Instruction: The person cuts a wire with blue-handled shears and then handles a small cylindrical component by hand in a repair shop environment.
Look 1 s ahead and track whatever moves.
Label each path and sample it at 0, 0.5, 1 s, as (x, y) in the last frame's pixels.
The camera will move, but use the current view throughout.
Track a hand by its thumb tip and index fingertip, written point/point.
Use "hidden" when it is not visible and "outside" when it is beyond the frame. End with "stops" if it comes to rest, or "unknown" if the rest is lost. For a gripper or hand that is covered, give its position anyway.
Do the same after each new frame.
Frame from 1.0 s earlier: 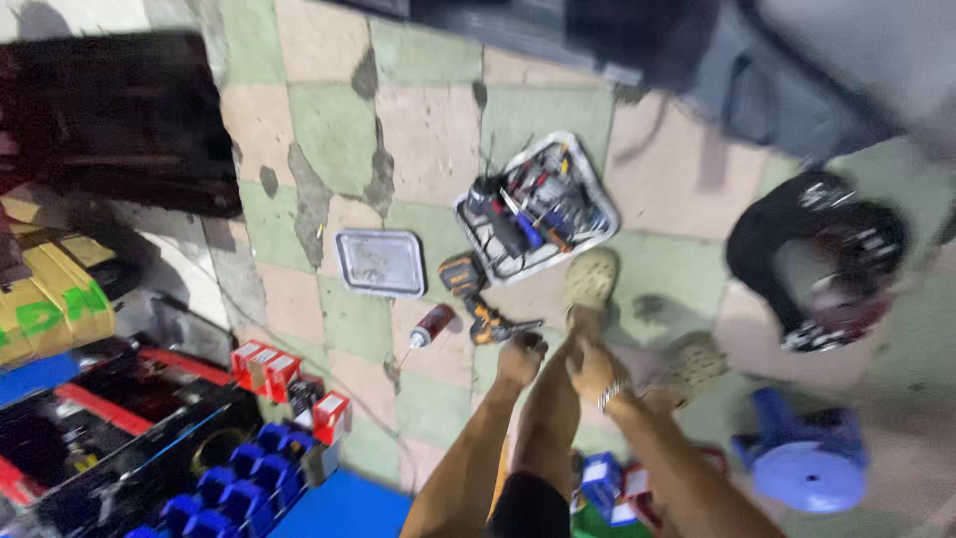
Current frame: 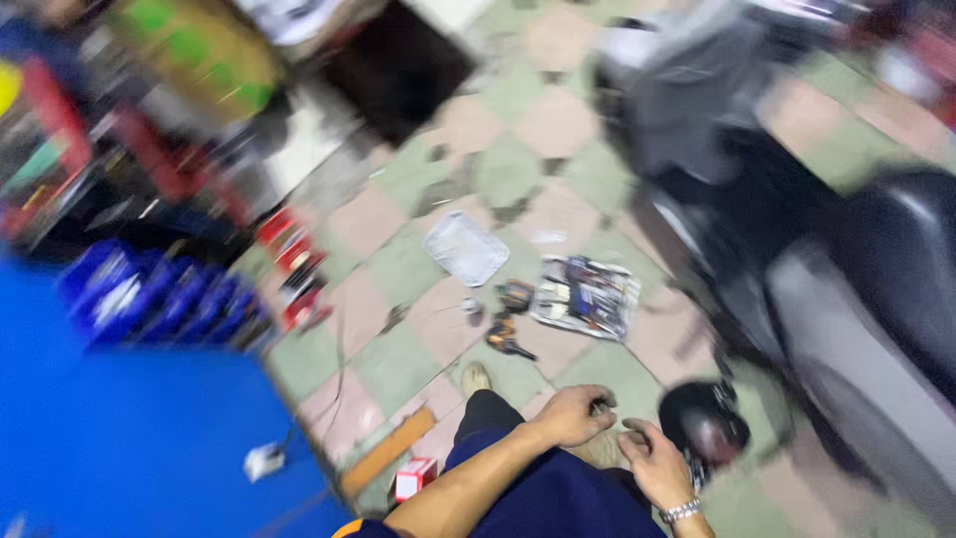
small dark cylindrical component: (600, 407) (386, 316) (347, 272)
left hand: (610, 417)/(608, 402) (398, 316)/(397, 313) (356, 276)/(357, 275)
right hand: (620, 439)/(625, 423) (442, 331)/(445, 318) (349, 262)/(357, 256)

